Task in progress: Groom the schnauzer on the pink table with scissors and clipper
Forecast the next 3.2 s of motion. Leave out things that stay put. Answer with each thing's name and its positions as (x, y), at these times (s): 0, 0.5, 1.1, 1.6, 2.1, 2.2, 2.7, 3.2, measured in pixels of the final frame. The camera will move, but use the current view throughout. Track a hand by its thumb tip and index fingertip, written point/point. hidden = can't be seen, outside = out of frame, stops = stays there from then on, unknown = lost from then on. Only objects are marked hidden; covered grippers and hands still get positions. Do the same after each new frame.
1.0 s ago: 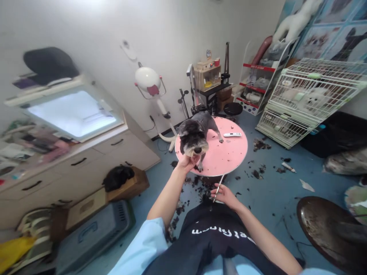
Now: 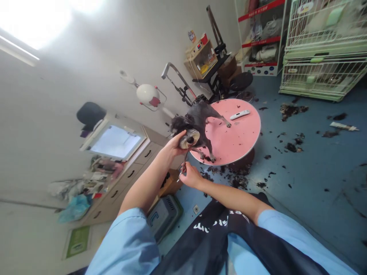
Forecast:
silver grooming scissors: (183, 166) (186, 162) (187, 161) (187, 159) (188, 161) (188, 162) (202, 169) (210, 166)
right hand: (182, 175)/(180, 167) (185, 170)/(182, 163) (186, 169)/(184, 163) (187, 171)/(184, 165) (187, 172)/(184, 166) (188, 173)/(185, 167) (199, 178)/(197, 174) (217, 179)/(212, 175)

